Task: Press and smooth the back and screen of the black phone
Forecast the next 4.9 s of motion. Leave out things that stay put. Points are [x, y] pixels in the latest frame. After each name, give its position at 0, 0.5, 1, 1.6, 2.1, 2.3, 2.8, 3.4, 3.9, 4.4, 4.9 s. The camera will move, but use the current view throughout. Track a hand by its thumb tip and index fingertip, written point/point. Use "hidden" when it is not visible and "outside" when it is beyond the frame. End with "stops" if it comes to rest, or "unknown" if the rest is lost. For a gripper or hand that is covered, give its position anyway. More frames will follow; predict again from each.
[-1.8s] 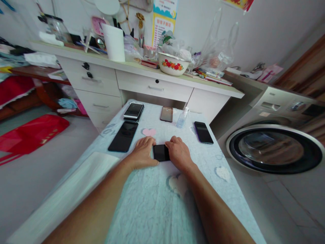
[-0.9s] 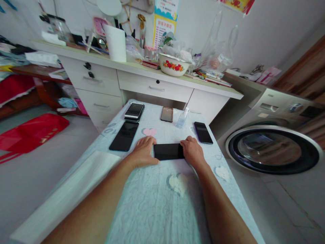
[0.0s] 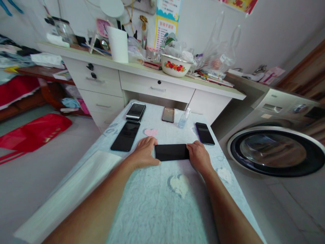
right hand: [189, 145]/[186, 148] [182, 147]/[179, 149] [185, 146]/[182, 147] [174, 147]/[173, 149] [166, 151]/[164, 153] [171, 149]/[168, 150] [178, 145]/[176, 148] [165, 150]/[163, 151] [170, 147]/[169, 149] [183, 145]/[180, 147] [187, 144]/[185, 148]

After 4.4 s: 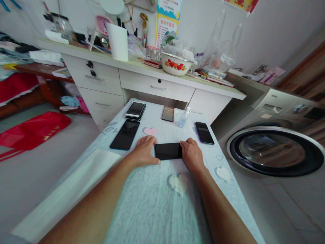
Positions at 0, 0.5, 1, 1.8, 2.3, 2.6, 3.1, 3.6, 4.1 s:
right hand: [182, 144]/[180, 146] [186, 143]/[185, 147] [175, 144]/[174, 147] [163, 148]/[162, 149] [179, 146]/[177, 150] [186, 145]/[183, 148] [187, 146]/[185, 150] [175, 150]/[172, 153] [164, 155]/[162, 156]

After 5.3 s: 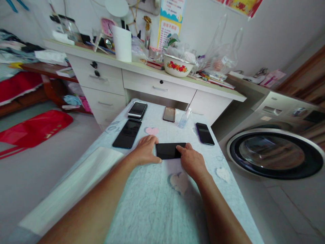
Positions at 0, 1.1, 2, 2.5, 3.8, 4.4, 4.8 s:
right hand: [184, 153]/[177, 147] [191, 150]/[187, 147] [176, 158]/[170, 150] [170, 160]/[164, 153] [188, 154]/[185, 150] [176, 160]/[170, 152] [168, 164]/[162, 158]

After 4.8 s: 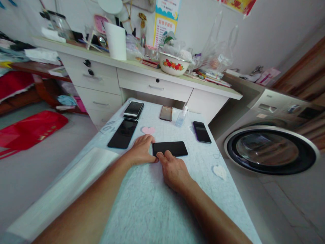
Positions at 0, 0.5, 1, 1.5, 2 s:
right hand: [164, 163]/[159, 158] [175, 162]/[168, 152] [186, 156]/[182, 150] [190, 157]/[186, 153] [181, 164]/[176, 154]

